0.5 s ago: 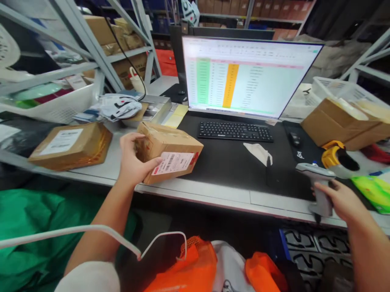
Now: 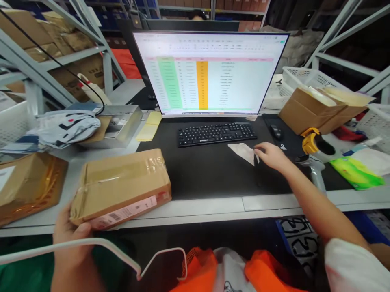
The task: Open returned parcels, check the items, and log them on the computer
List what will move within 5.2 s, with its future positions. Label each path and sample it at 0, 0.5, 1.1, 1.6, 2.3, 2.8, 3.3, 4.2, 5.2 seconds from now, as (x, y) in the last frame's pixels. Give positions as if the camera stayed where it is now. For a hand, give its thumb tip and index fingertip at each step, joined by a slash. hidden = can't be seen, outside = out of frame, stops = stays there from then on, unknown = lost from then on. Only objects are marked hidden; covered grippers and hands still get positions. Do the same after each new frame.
cardboard box with clear tape: (122, 188) (126, 186) (150, 175) (148, 177) (144, 181) (146, 183) (116, 200) (153, 185) (177, 188)
black utility knife: (257, 169) (257, 166) (259, 163) (191, 188) (216, 157) (184, 151) (144, 151) (194, 192) (189, 180)
left hand: (98, 214)/(84, 190) (94, 211)/(78, 192) (158, 191)/(152, 181) (159, 190)/(161, 191) (150, 197)/(155, 198) (148, 215)/(116, 199) (107, 241)/(90, 225) (176, 202)/(174, 200) (174, 218)/(172, 202)
right hand: (256, 149)/(254, 149) (234, 137)/(239, 136) (258, 171)/(261, 172) (199, 191)/(194, 183) (218, 159)/(220, 160) (186, 151)/(188, 159) (151, 148)/(158, 159) (202, 189)/(202, 185) (203, 182)/(196, 168)

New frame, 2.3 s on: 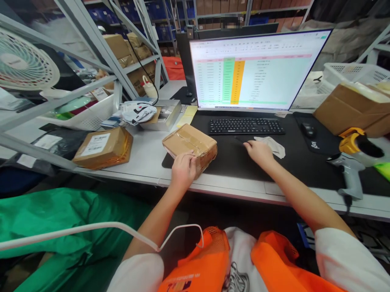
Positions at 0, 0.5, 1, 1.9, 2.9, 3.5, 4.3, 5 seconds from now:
cardboard box with clear tape: (190, 147) (190, 151) (170, 158) (195, 151) (211, 156) (208, 155) (210, 158) (213, 156)
black utility knife: (242, 143) (217, 132) (191, 127) (224, 161) (224, 146) (232, 146) (270, 160) (270, 160)
left hand: (193, 158)/(195, 161) (190, 172)/(169, 158) (165, 181)/(153, 171) (210, 167)/(208, 166) (208, 178)/(207, 166) (207, 176)/(208, 166) (210, 142)/(214, 131) (198, 129)/(198, 131)
right hand: (244, 145)/(245, 147) (218, 134)/(219, 141) (194, 127)/(197, 137) (230, 162)/(229, 161) (233, 152)/(227, 144) (241, 148)/(240, 147) (227, 150)/(222, 139) (238, 170)/(232, 166)

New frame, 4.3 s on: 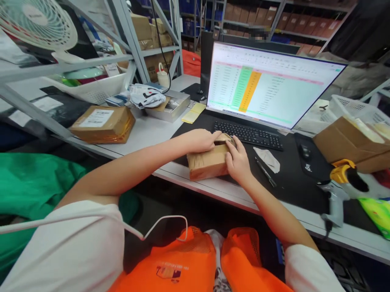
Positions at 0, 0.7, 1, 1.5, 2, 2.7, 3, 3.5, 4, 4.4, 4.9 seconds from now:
cardboard box with clear tape: (209, 157) (212, 157) (212, 158) (212, 152) (250, 166) (246, 154) (247, 157) (177, 129) (171, 131) stops
pale blue product box: hidden (212, 154) (212, 154) (212, 154) (249, 172) (268, 175) (254, 173) (281, 168) (267, 178) (277, 178) (253, 149)
left hand: (212, 142)/(218, 133) (203, 127)/(202, 129) (210, 173)/(210, 166) (175, 154)/(178, 148) (261, 147)/(259, 143) (255, 133)/(249, 133) (250, 149)/(243, 138) (144, 126)/(143, 120) (222, 169)/(220, 142) (250, 184)/(259, 149) (236, 145)/(240, 146)
right hand: (227, 153)/(225, 142) (233, 174)/(229, 169) (239, 183)/(233, 180) (234, 152)/(238, 156) (257, 174)/(247, 165) (284, 198)/(279, 191) (271, 186)/(275, 175) (310, 189)/(293, 179) (301, 188)/(289, 175) (293, 198)/(311, 175) (326, 195)/(336, 201)

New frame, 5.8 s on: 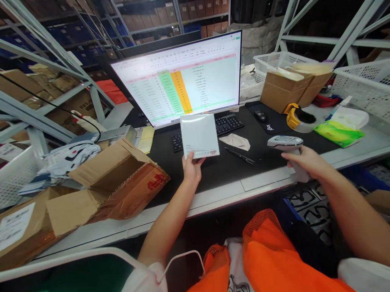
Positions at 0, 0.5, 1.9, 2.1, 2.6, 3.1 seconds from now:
grey barcode scanner: (289, 151) (302, 144) stops
pale blue product box: (200, 136) (223, 166) (230, 182) stops
left hand: (191, 150)/(189, 149) (200, 152)/(208, 156) (212, 161)/(215, 165) stops
right hand: (279, 154)/(281, 152) (250, 140)/(248, 139) (222, 131)/(223, 127) (214, 129)/(216, 125) (223, 137)/(224, 132) (222, 137)/(223, 131)

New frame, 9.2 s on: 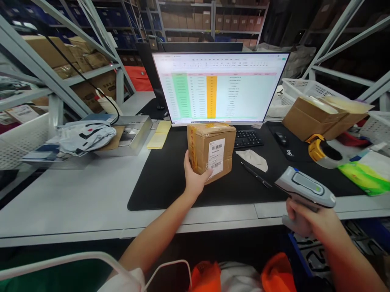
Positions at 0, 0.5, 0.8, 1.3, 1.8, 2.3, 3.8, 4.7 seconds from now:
cardboard box with yellow tape: (220, 155) (231, 160) (248, 189) (256, 205) (239, 173) (205, 183) (156, 201) (158, 204)
grey barcode scanner: (303, 197) (315, 169) (315, 174) stops
black utility knife: (257, 175) (257, 175) hidden hidden hidden (272, 176) (257, 206) (210, 204)
right hand: (287, 200)/(296, 215) (308, 170)/(311, 171) (250, 149)/(247, 147) (241, 144)/(243, 141) (258, 173)/(259, 171) (269, 179)/(268, 174) (253, 198)/(246, 191) (218, 190)/(212, 182)

